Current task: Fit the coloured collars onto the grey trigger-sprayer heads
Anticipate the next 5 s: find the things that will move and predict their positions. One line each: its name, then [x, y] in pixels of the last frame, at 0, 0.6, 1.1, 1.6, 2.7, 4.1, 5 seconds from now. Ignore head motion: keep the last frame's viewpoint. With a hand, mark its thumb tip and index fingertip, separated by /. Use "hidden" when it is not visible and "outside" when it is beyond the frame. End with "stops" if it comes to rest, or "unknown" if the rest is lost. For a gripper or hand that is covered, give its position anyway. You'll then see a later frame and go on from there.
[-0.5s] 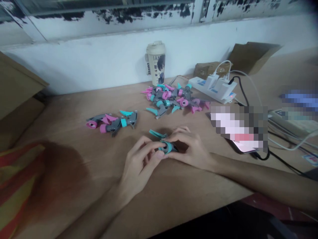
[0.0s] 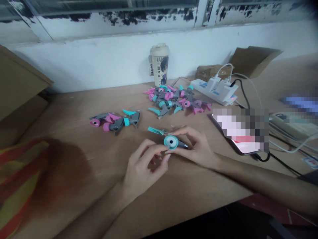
grey trigger-sprayer head with teal collar: [172, 142] [152, 116] [118, 119] [127, 115] stops
grey trigger-sprayer head with teal collar: [162, 112] [162, 112] [162, 112] [162, 112] [163, 143] [172, 154] [171, 151]
left hand: [164, 156]/[168, 151] [151, 144]/[147, 157] [148, 141]/[144, 151] [149, 137]/[147, 145] [158, 146]/[156, 137] [166, 157]/[166, 149] [161, 152]/[163, 154]
right hand: [170, 153]/[171, 137] [143, 125]/[146, 114] [109, 127]/[114, 112] [162, 104]/[168, 104] [160, 149]/[154, 139] [170, 160]/[170, 152] [169, 153]/[169, 146]

